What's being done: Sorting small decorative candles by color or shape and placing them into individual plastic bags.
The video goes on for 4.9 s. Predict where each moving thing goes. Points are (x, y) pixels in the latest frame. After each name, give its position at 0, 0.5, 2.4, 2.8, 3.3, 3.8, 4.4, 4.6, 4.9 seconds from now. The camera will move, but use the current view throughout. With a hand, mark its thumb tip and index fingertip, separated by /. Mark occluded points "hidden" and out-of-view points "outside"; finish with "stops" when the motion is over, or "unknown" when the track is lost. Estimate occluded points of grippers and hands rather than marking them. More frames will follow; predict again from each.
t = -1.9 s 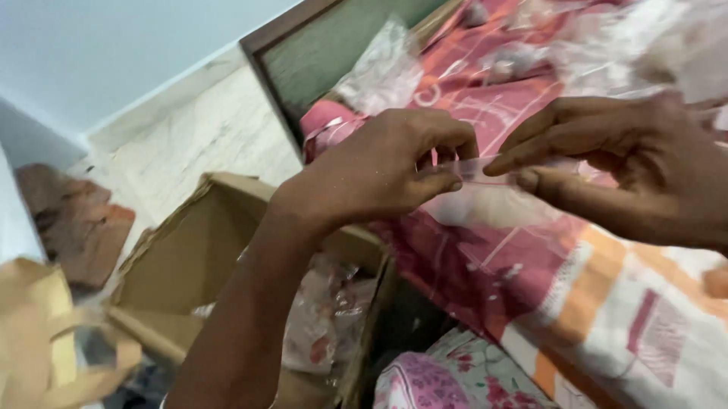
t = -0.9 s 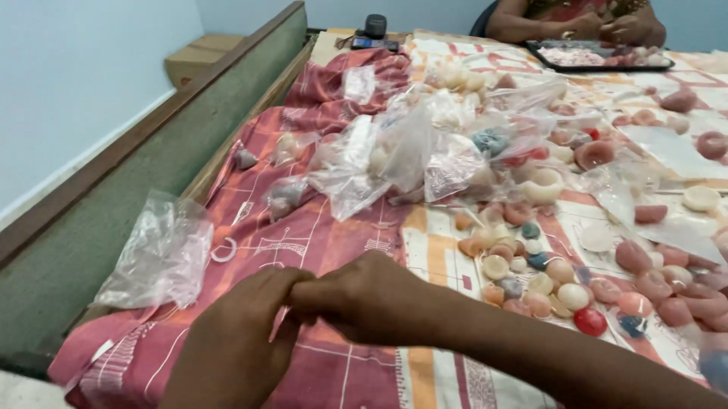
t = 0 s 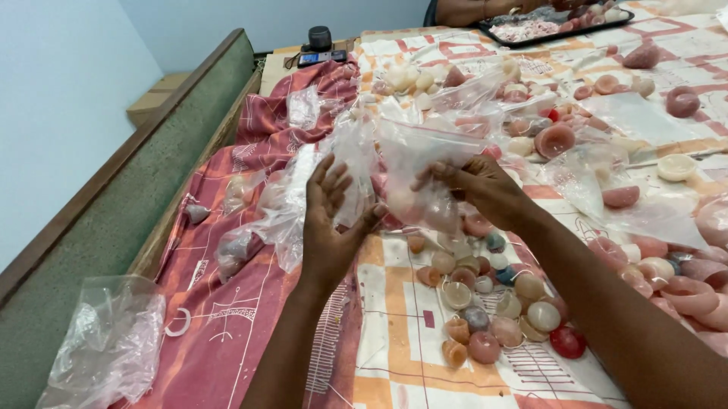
clear zip bag of pink and cream candles: (423, 176) (415, 233) outside outside hidden hidden hidden hidden hidden
clear zip bag of pink and grey candles: (353, 170) (353, 170) (353, 170) (353, 170) (353, 170) (359, 179) (383, 208) (404, 218) (416, 225)
left hand: (386, 212)/(338, 159) (386, 223)/(392, 216) outside outside outside (369, 228)/(332, 183) (353, 180)/(361, 181) (382, 198)/(392, 201) (382, 203)/(384, 197)
right hand: (438, 170)/(422, 177) (428, 203)/(420, 205) outside outside outside (421, 198)/(419, 183) (428, 185)/(415, 158) (430, 190)/(412, 179) (435, 190)/(425, 186)

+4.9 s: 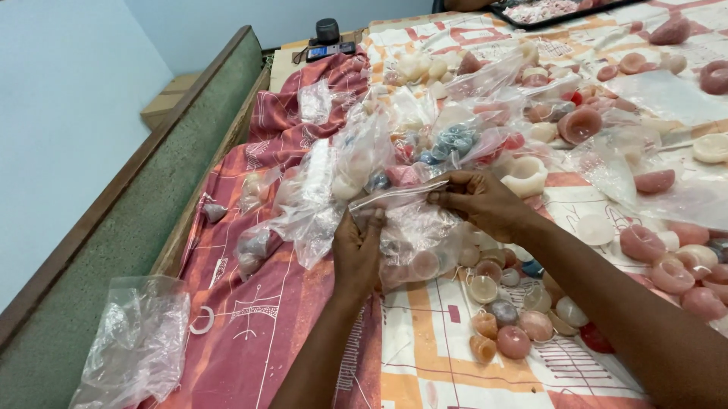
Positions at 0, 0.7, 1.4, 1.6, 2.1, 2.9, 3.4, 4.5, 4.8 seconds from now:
clear zip bag of pink and grey candles: (416, 233) (416, 238) (396, 242) (343, 315) outside hidden hidden hidden hidden
clear plastic zip bag: hidden hidden hidden hidden hidden hidden (431, 180) (402, 228) (407, 213)
left hand: (380, 213)/(382, 206) (364, 211)/(377, 216) (373, 228)/(371, 215) (315, 296)/(321, 288) outside (285, 384)/(282, 363) (339, 222)/(339, 198) (360, 198)/(358, 192) (356, 200)/(354, 192)
right hand: (435, 198)/(425, 193) (444, 181)/(434, 191) (427, 200)/(418, 196) (390, 246)/(379, 245) outside (308, 351)/(299, 349) (446, 198)/(444, 161) (429, 209)/(422, 214) (446, 190)/(433, 175)

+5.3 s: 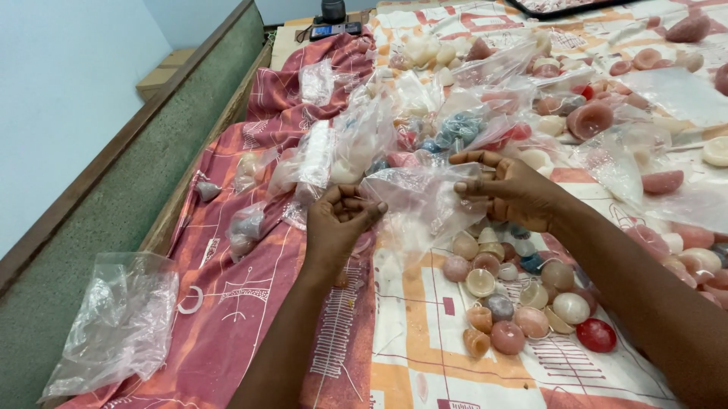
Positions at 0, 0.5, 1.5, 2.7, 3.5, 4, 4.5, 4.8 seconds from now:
clear plastic zip bag: (423, 207) (427, 198) (409, 196) (454, 281) (459, 284) (461, 289) (460, 286) (454, 287)
left hand: (382, 207)/(368, 196) (382, 197)/(369, 188) (361, 195)/(354, 181) (406, 233)/(402, 230) (415, 238)/(407, 232) (423, 239)/(416, 232) (422, 238)/(414, 234) (419, 234)/(409, 232)
right hand: (464, 188)/(454, 161) (468, 171)/(468, 146) (464, 233)/(445, 190) (445, 221)/(439, 219) (436, 227)/(434, 224) (433, 230)/(431, 226) (437, 228)/(437, 225) (442, 225)/(439, 221)

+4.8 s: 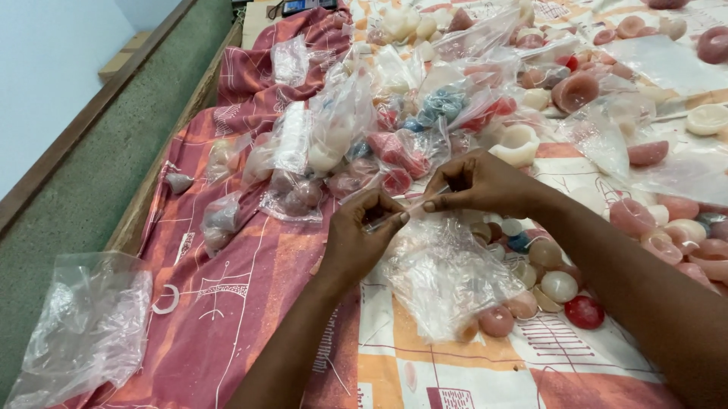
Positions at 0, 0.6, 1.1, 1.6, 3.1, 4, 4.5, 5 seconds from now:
clear plastic zip bag: (446, 270) (433, 246) (435, 252) (447, 265) (408, 267) (408, 269) (415, 274) (424, 266)
left hand: (408, 218)/(398, 216) (390, 212)/(385, 209) (380, 208)/(374, 211) (393, 210)/(385, 211) (374, 215)/(368, 214) (386, 217)/(382, 217) (393, 216)/(388, 216) (375, 218)/(368, 221)
right hand: (432, 208)/(429, 204) (451, 180)/(448, 184) (455, 187)/(450, 189) (419, 208)/(416, 202) (440, 209)/(434, 206) (440, 203)/(437, 197) (434, 207)/(437, 207) (439, 194)/(443, 196)

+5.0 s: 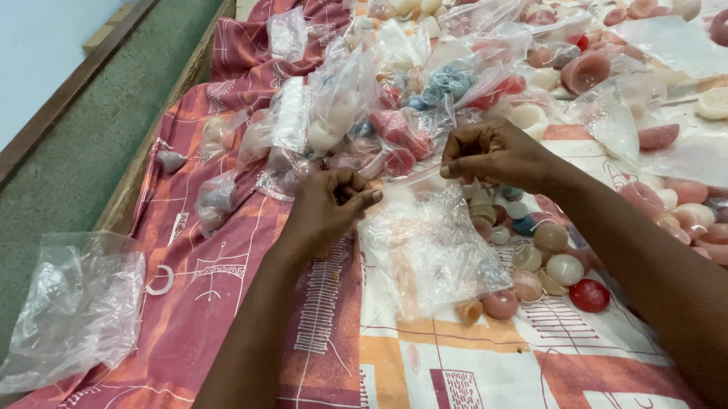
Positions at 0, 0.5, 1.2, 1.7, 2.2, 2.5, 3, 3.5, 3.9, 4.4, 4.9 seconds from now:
clear plastic zip bag: (430, 244) (415, 181) (406, 172) (440, 217) (424, 221) (431, 240) (422, 232) (424, 230) (415, 237) (415, 234) (410, 234)
small dusty pink candle: hidden hidden (455, 236) (455, 236) (455, 236) (455, 236) (455, 236) (455, 236) (455, 235) (427, 220) (406, 233)
left hand: (379, 194)/(371, 198) (354, 176)/(346, 178) (358, 163)/(323, 140) (474, 289)/(444, 145) (460, 253)/(444, 176) (436, 216)/(447, 191) (417, 197)/(419, 192) (416, 196)/(416, 190) (413, 194)/(412, 188) (413, 192)/(411, 186) (407, 190)/(407, 182)
right hand: (446, 169)/(450, 171) (450, 174)/(453, 181) (459, 190)/(467, 201) (464, 221)/(463, 216) (457, 211)/(455, 213) (454, 212)/(450, 215) (463, 218)/(454, 208) (468, 200)/(455, 170) (461, 229)/(462, 209) (449, 188)/(434, 173) (484, 201)/(473, 174)

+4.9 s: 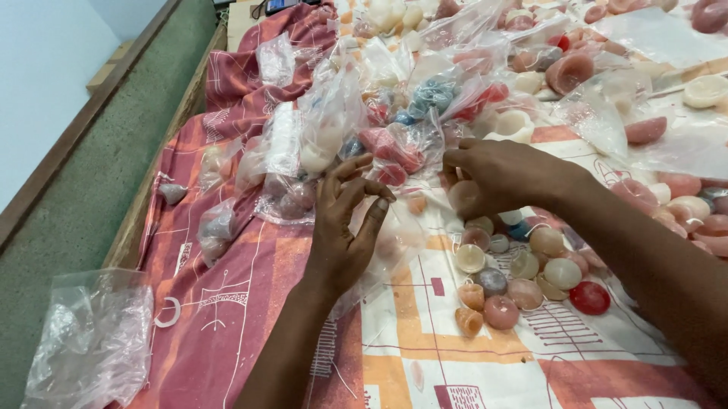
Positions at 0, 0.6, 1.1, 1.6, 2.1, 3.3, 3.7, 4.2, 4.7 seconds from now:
clear plastic zip bag: (392, 248) (392, 247) (391, 244) (398, 244) (383, 255) (402, 214) (416, 196) (411, 166) (412, 193)
small dusty pink candle: (389, 247) (388, 245) (382, 247) hidden hidden (391, 261) (389, 247) (370, 249) (370, 249)
small cream candle: (465, 197) (455, 193) (454, 201) (406, 232) hidden (404, 274) (409, 267) (438, 279) (438, 279)
left hand: (387, 205)/(386, 198) (386, 205)/(385, 198) (385, 207)/(384, 197) (390, 207)/(390, 198) (381, 203)/(390, 182) (351, 189)/(339, 166) (383, 217)/(365, 176) (362, 205)/(352, 186) (387, 214)/(372, 177)
right hand: (464, 209)/(453, 184) (468, 212)/(441, 184) (456, 197)/(453, 184) (421, 207)/(418, 218) (423, 239)/(423, 237) (449, 141)/(432, 140) (440, 158)/(446, 152) (454, 122)/(456, 87) (408, 198)/(404, 174)

